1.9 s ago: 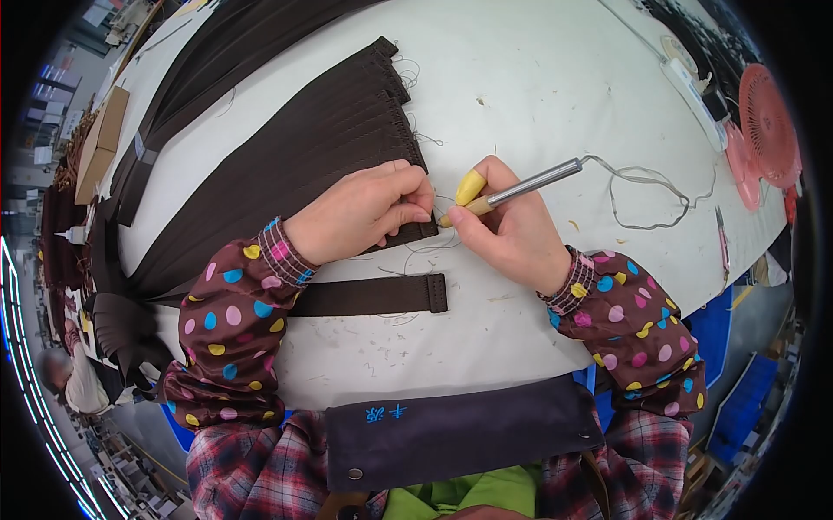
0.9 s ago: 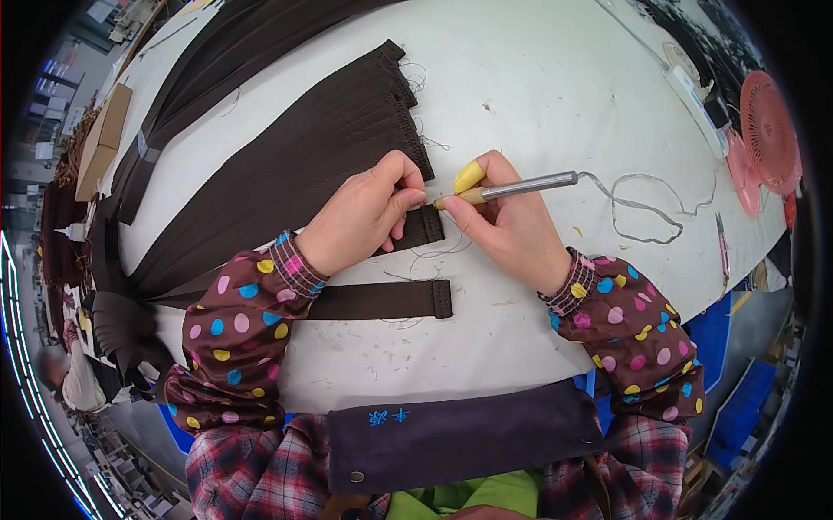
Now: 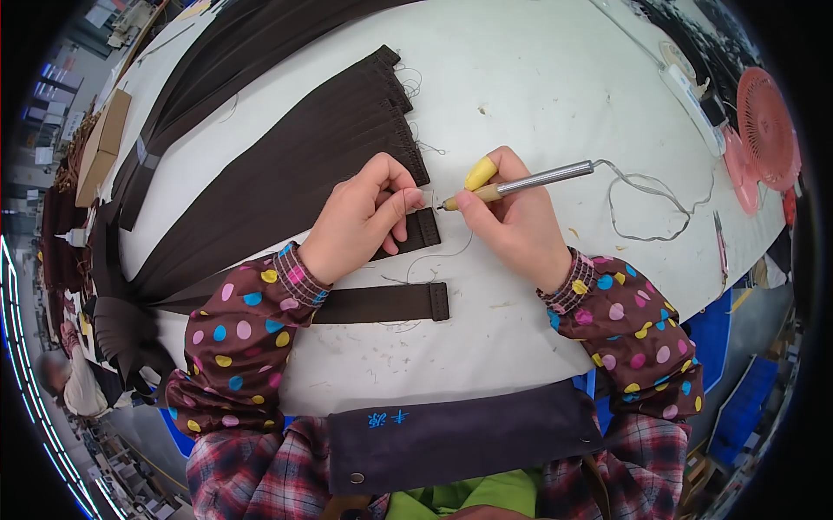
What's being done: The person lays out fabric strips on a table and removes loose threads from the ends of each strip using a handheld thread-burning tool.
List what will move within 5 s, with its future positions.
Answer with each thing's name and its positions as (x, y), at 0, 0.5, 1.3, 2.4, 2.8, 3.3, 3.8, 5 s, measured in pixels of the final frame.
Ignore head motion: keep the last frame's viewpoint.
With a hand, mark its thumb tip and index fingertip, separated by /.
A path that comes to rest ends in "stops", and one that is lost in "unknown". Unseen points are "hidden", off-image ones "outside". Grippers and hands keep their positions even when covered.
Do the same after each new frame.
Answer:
corded thread-burning pen: (518, 185) (510, 185) (531, 178) (491, 224) (519, 212) (526, 209) (518, 194) (522, 193)
dark brown fabric strip: (342, 305) (342, 305) (387, 304) (344, 331) stops
dark brown fabric strip: (414, 233) (416, 232) (352, 300) stops
dark brown fabric strip: hidden hidden hidden (409, 231) (419, 229) (424, 240) (431, 226) (424, 229)
left hand: (415, 189)/(408, 193) (416, 187)/(409, 191) (397, 320)/(403, 292) (413, 228)/(393, 212) (421, 231)/(413, 211) (443, 250)/(440, 238) (418, 234)/(410, 231) (402, 271)/(408, 251)
right hand: (458, 196)/(478, 190) (450, 202)/(469, 190) (470, 186)/(489, 180) (446, 234)/(449, 197) (467, 214)/(479, 179) (477, 190)/(478, 164) (453, 219)/(471, 210) (459, 216)/(478, 206)

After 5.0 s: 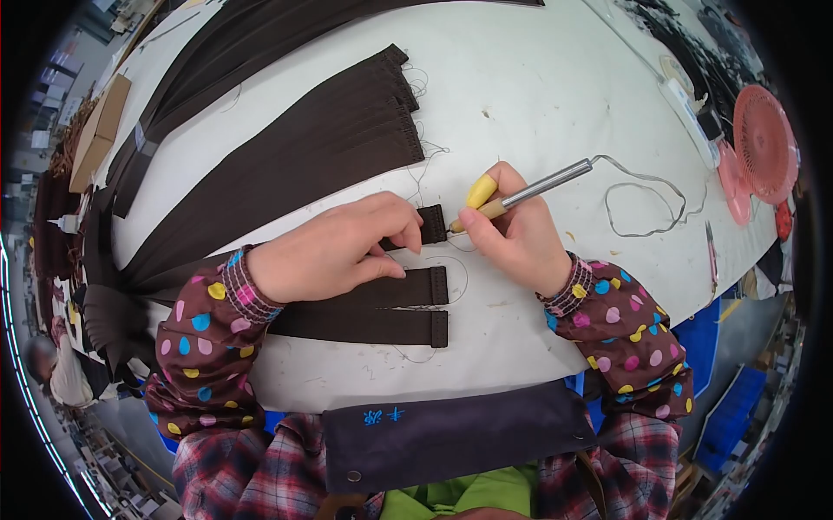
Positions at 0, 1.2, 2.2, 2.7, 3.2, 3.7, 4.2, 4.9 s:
corded thread-burning pen: (523, 195) (508, 197) (546, 172) (543, 184) (526, 188) stops
dark brown fabric strip: (426, 226) (420, 228) (408, 230) (412, 231) stops
left hand: (401, 268)/(409, 247) (422, 231)/(412, 219) (409, 200)/(402, 197) (415, 197)/(408, 190) (414, 199)/(403, 194) stops
right hand: (461, 215)/(479, 206) (451, 219)/(471, 207) (500, 171)/(500, 171) (484, 194)/(492, 180) (462, 203)/(481, 193) (462, 202)/(484, 193) (461, 204)/(479, 194) (459, 206)/(477, 197)

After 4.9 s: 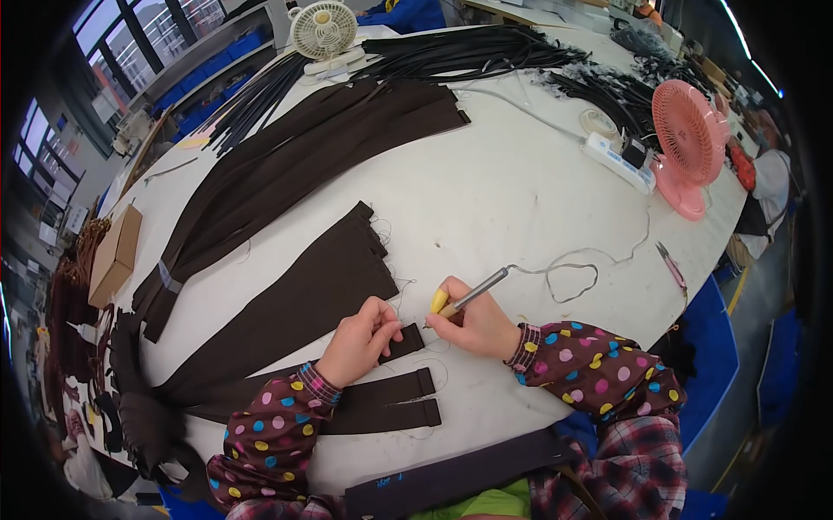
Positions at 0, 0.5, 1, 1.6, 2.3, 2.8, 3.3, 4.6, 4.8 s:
corded thread-burning pen: (470, 296) (466, 296) (480, 281) (479, 294) (458, 285) (457, 294) stops
right hand: (428, 320)/(441, 310) (425, 318)/(440, 307) (439, 300)/(452, 291) (438, 316)/(448, 307) (417, 310)/(431, 300) (415, 316)/(429, 306) stops

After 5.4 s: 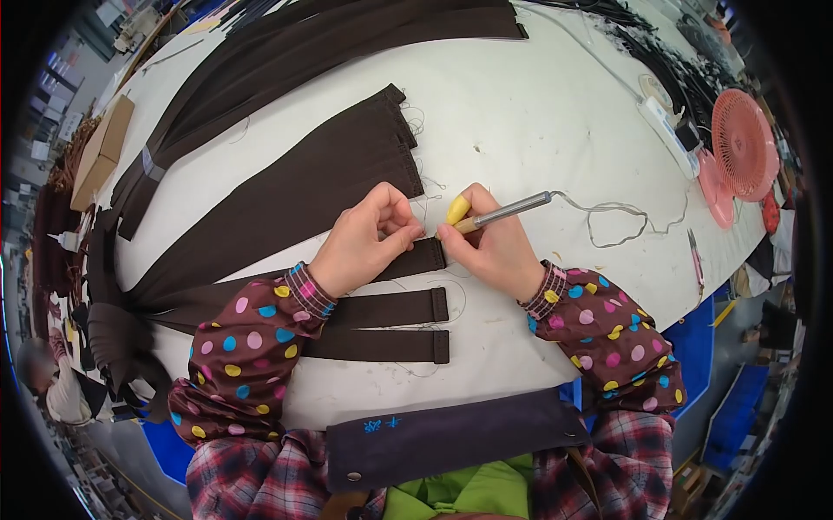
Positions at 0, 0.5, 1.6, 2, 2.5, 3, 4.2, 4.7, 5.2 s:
corded thread-burning pen: (497, 213) hidden (523, 206) (521, 210) (523, 213) (525, 224) (504, 234) (502, 234) (518, 224)
dark brown fabric strip: (413, 260) (415, 260) (307, 289) (307, 289) (397, 235) (414, 260) (435, 251) stops
left hand: (417, 230)/(402, 220) (418, 228)/(403, 217) (555, 446)/(598, 429) (516, 474)/(567, 497) (406, 251)/(393, 215) (422, 277)/(409, 244) (421, 258)/(414, 254) (428, 257)/(416, 251) (432, 263)/(434, 240)

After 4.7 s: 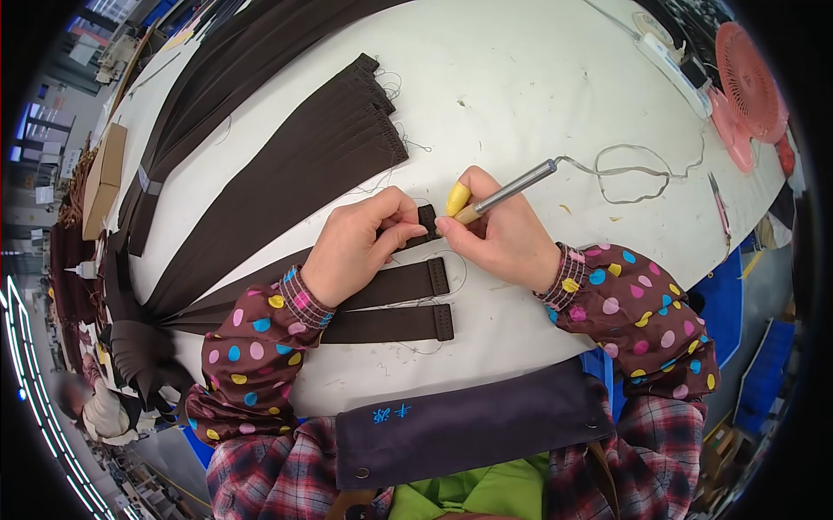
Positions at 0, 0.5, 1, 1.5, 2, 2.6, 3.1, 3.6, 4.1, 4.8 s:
corded thread-burning pen: (498, 195) (515, 183) (511, 190) (507, 190) (511, 186) (502, 178) (501, 180) (518, 168) (507, 174) (502, 175)
dark brown fabric strip: (422, 224) (421, 230) (399, 243) (396, 243) (401, 238) (406, 234) stops
left hand: (420, 230)/(405, 226) (424, 237)/(423, 211) (424, 231)/(422, 222) (426, 221)/(423, 216) (422, 208)/(412, 207) (419, 201)/(409, 201) (420, 201)/(410, 202) (426, 209)/(418, 194) (424, 200)/(412, 201) (423, 201)/(415, 201)
right hand: (442, 224)/(462, 210) (454, 210)/(476, 198) (448, 218)/(469, 201) (447, 220)/(468, 201) (447, 213)/(469, 199) (438, 202)/(458, 189) (437, 202)/(459, 189) (452, 187)/(476, 177) (442, 197)/(467, 184) (441, 198)/(466, 183)

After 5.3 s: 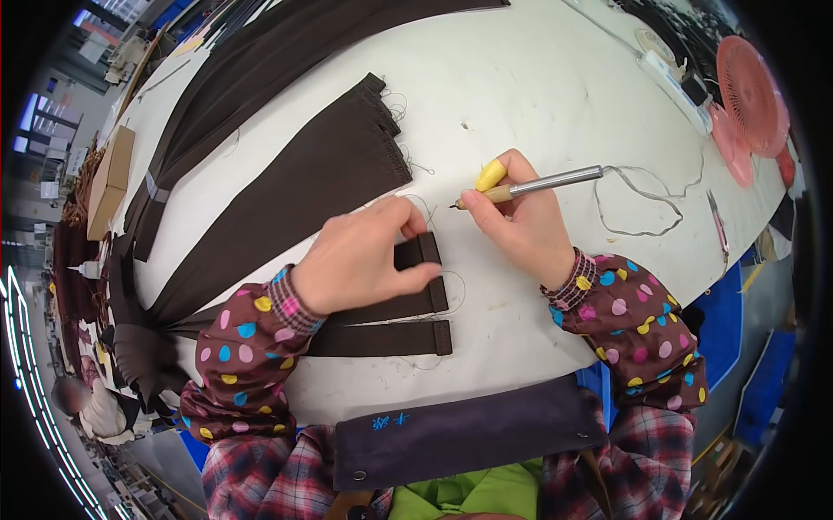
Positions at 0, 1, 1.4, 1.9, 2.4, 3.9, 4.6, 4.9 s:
corded thread-burning pen: (531, 187) (534, 189) (515, 206) (510, 203) (508, 205) (503, 201) (500, 206) (500, 210)
dark brown fabric strip: (407, 253) (352, 310) stops
left hand: (431, 276)/(415, 235) (435, 248)/(431, 229) (416, 221)/(405, 221) (418, 222)/(402, 218) (415, 231)/(403, 218) (413, 255)/(416, 219) (409, 258)/(401, 243) (408, 259)/(400, 244)
right hand: (465, 196)/(488, 191) (468, 202)/(489, 192) (451, 225)/(470, 215) (447, 224)/(468, 215) (445, 227)/(467, 216) (449, 223)/(469, 213) (444, 233)/(463, 219) (442, 239)/(460, 223)

